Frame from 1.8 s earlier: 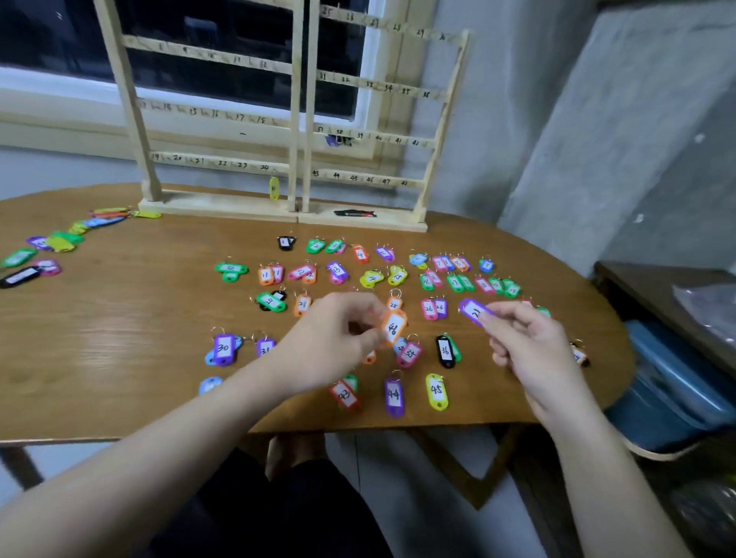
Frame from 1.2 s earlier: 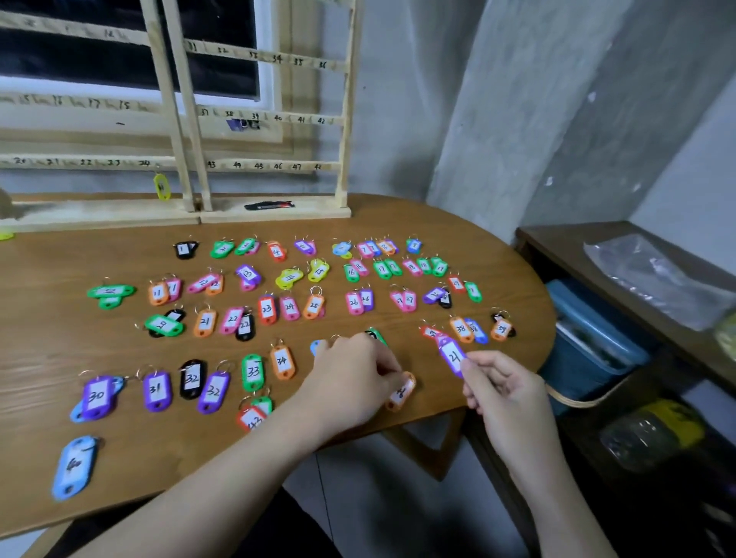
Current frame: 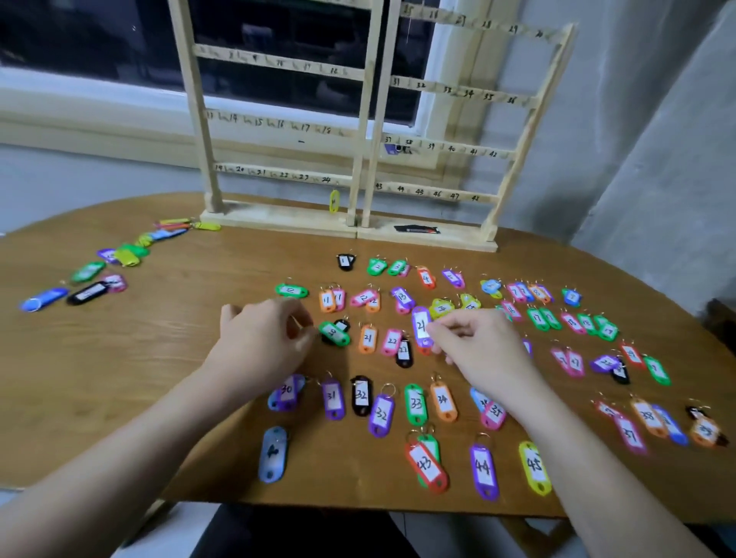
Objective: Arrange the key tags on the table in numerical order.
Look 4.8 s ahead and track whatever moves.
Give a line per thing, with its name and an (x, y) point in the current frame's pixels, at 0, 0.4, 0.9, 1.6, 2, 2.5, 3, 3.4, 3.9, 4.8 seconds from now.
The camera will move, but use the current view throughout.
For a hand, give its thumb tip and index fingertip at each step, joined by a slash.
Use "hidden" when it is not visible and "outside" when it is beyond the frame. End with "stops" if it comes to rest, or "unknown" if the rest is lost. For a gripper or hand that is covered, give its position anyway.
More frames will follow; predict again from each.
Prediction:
purple key tag 21: (422, 328) (371, 332) (365, 339) stops
black key tag 31: (89, 293) (89, 293) (89, 293) (89, 293) (79, 292) (64, 282) (59, 276) (66, 277) (237, 293) (412, 363)
pink key tag 44: (115, 282) (115, 282) (115, 282) (115, 282) (107, 280) (113, 279) (113, 276) (158, 263) (337, 268) (477, 462)
left hand: (316, 315)/(310, 318) (276, 304)/(279, 307) (244, 300)/(246, 304) (78, 288)/(74, 279) (69, 291)/(67, 290) (46, 280)/(46, 293) (40, 275)/(38, 289) (47, 280)/(60, 275) (233, 294)/(229, 298) (403, 363)/(407, 357)
right hand: (432, 324)/(428, 342) (376, 324)/(377, 343) (333, 301)/(345, 317) (116, 287)/(122, 278) (98, 273)/(114, 275) (125, 276)/(127, 278) (125, 273)/(128, 279) (173, 261)/(172, 286) (349, 278)/(348, 283) (483, 461)/(503, 493)

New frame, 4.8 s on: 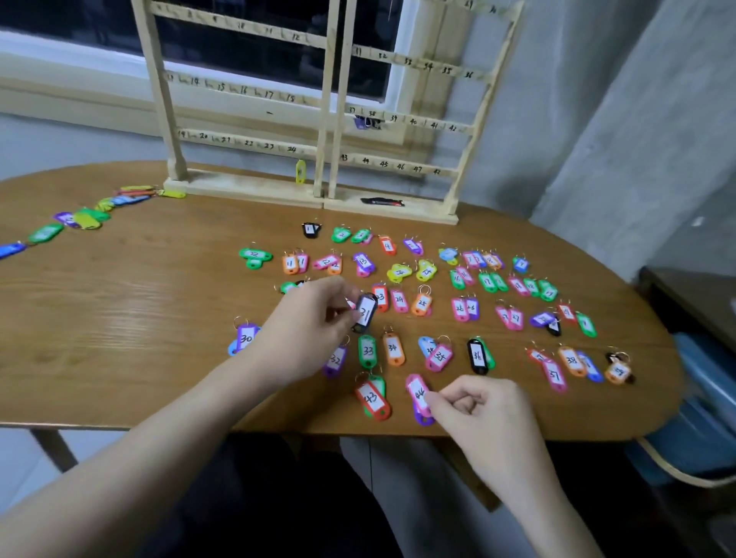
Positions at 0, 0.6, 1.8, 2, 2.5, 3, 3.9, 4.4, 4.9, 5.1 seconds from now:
black key tag 31: (363, 312) (349, 311) (276, 346) stops
green key tag 46: (45, 234) (45, 234) (45, 234) (45, 234) (45, 234) (51, 225) (27, 203) (25, 204) (35, 209) (33, 208)
yellow key tag 47: (86, 221) (86, 221) (86, 221) (86, 221) (86, 221) (91, 214) (99, 202) (102, 207) (105, 203) (106, 191)
left hand: (356, 312)/(359, 306) (345, 303)/(350, 295) (249, 290)/(247, 286) (153, 264)/(152, 265) (52, 224)/(35, 221) (48, 222)/(39, 228) (13, 206)/(25, 208) (17, 210)/(25, 207) (23, 203)/(35, 218) (18, 203)/(31, 208)
right hand: (424, 394)/(439, 419) (429, 391)/(453, 416) (336, 318)/(358, 338) (275, 282)/(297, 299) (118, 237)/(124, 240) (82, 209)/(97, 223) (106, 205)/(111, 214) (104, 204)/(116, 220) (105, 206)/(112, 207) (108, 196)/(110, 187)

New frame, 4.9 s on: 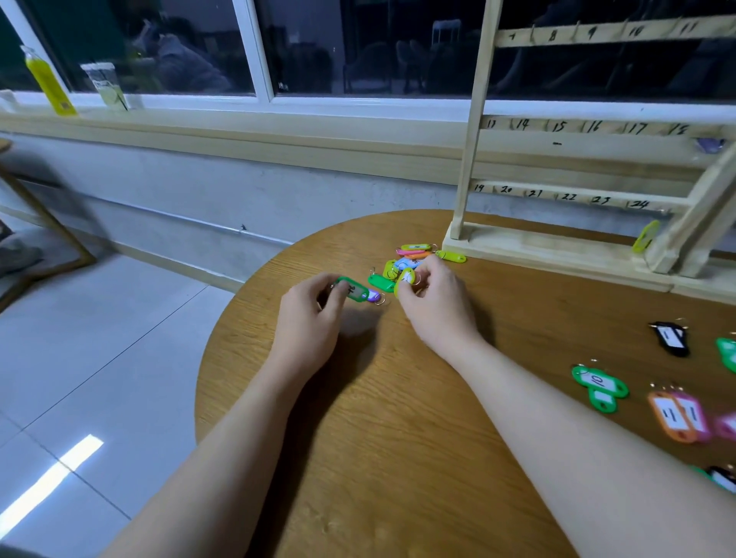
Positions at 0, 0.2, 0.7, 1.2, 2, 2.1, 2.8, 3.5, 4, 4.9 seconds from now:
green key tag 46: (352, 289) (353, 290) outside hidden hidden hidden hidden hidden hidden hidden
yellow key tag 47: (406, 280) (420, 274) outside hidden hidden hidden hidden hidden hidden hidden
left hand: (344, 282)/(350, 298) (343, 284)/(350, 288) outside unknown
right hand: (403, 281)/(414, 284) (418, 276)/(425, 269) outside unknown

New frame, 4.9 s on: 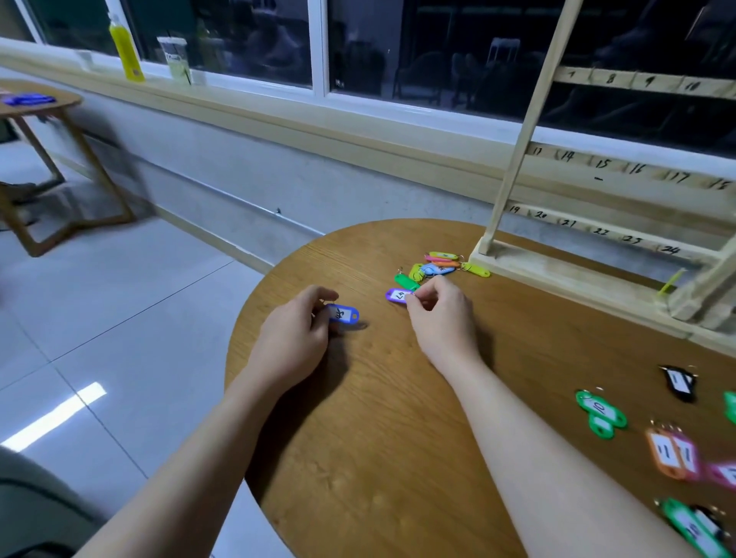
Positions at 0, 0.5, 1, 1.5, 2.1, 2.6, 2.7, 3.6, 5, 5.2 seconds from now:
blue key tag 45: (342, 314) (344, 306) outside hidden outside outside stops
purple key tag 47: (400, 297) (466, 321) outside hidden hidden hidden hidden hidden hidden hidden
left hand: (323, 309)/(335, 297) (327, 306)/(330, 303) outside unknown
right hand: (412, 294)/(414, 300) (478, 312)/(467, 305) outside unknown

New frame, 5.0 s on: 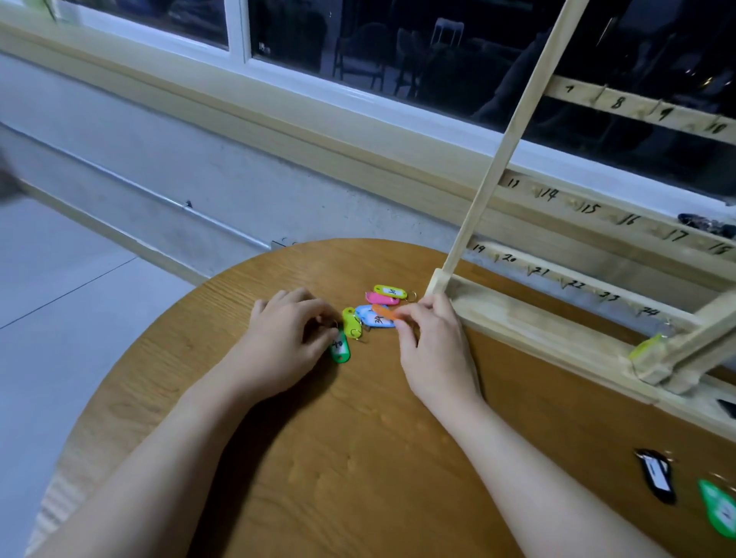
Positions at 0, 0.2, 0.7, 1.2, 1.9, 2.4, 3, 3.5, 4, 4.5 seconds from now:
green key tag 40: (339, 346) (332, 350) (327, 337) (323, 326) outside outside outside stops
orange key tag 24: (386, 312) (393, 314) (400, 314) (484, 380) outside outside outside outside outside outside
left hand: (337, 327)/(343, 322) (331, 332)/(337, 333) (315, 315)/(330, 312) (316, 321)/(321, 308) outside outside outside outside outside outside
right hand: (400, 318)/(395, 317) (411, 310)/(402, 317) (413, 314)/(407, 317) (494, 376)/(488, 408) outside outside outside outside outside outside

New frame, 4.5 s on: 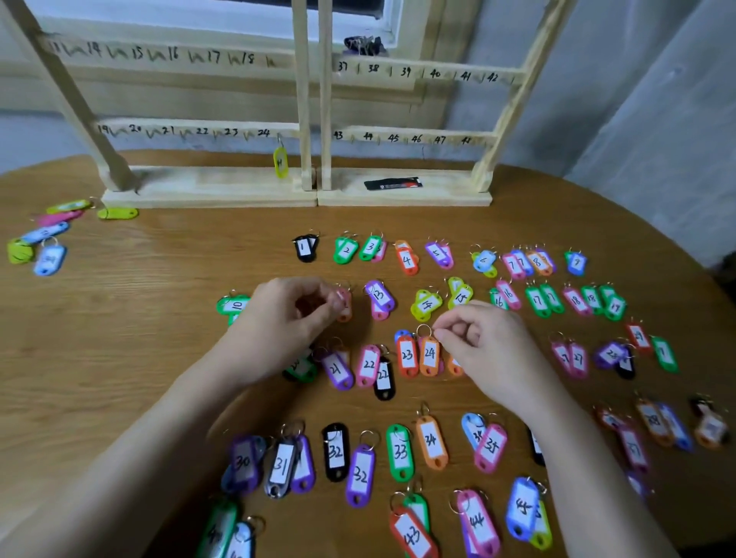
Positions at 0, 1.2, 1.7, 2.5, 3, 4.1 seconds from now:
orange key tag 24: (429, 356) hidden hidden hidden hidden (417, 367)
light blue key tag 39: (49, 260) (49, 260) (49, 260) (63, 266) (40, 253) (290, 270)
yellow key tag 48: (117, 213) (117, 213) (117, 206) (118, 209) (118, 211) (376, 279)
left hand: (339, 303)/(339, 315) (40, 248)/(16, 240) (33, 239)/(47, 232) (49, 241)/(46, 249) (26, 225)/(30, 234) (269, 259)/(271, 254)
right hand: (442, 331)/(435, 335) (102, 218)/(122, 206) (124, 198)/(137, 212) (125, 201)/(134, 216) (123, 200)/(132, 213) (389, 287)/(379, 308)

